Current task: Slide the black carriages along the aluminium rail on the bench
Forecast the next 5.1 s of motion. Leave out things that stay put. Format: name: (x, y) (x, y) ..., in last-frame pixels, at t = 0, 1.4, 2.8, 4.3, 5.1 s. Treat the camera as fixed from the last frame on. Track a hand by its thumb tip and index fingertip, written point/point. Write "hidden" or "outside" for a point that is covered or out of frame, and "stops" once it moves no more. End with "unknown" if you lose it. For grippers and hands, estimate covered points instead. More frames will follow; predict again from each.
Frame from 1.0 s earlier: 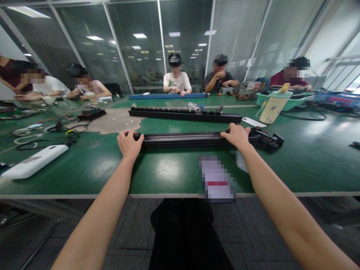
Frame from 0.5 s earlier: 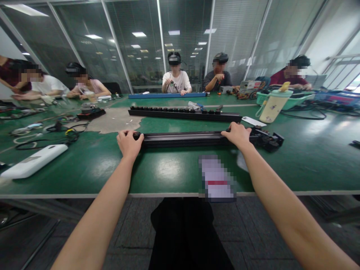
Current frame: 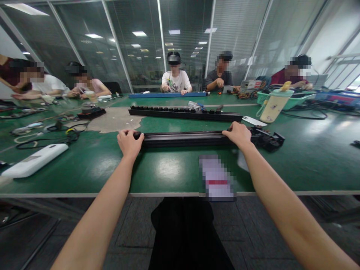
right hand: (224, 131)/(230, 130) (225, 132)/(231, 129) (228, 132)/(233, 129) (228, 131)/(234, 128) (231, 131)/(238, 128)

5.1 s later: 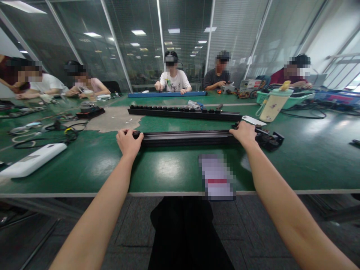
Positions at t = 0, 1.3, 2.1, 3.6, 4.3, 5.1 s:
black carriage: (240, 128) (241, 129) (242, 129) (244, 129) (248, 129) (249, 130)
right hand: (231, 131)/(237, 128) (231, 132)/(241, 127) (233, 131)/(242, 127) (234, 131)/(244, 128) (239, 131)/(243, 130) (239, 132)/(244, 130)

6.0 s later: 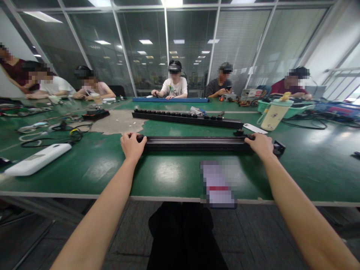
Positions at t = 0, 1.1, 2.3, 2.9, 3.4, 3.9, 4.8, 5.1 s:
black carriage: (255, 139) (260, 139) (264, 139) (268, 140) (272, 141) (270, 140) stops
right hand: (245, 139)/(250, 138) (251, 138)/(258, 138) (255, 139)/(262, 140) (258, 140)/(269, 141) (266, 139)/(279, 140) (266, 136)/(269, 137) (240, 139)/(243, 143) (240, 139)/(242, 143)

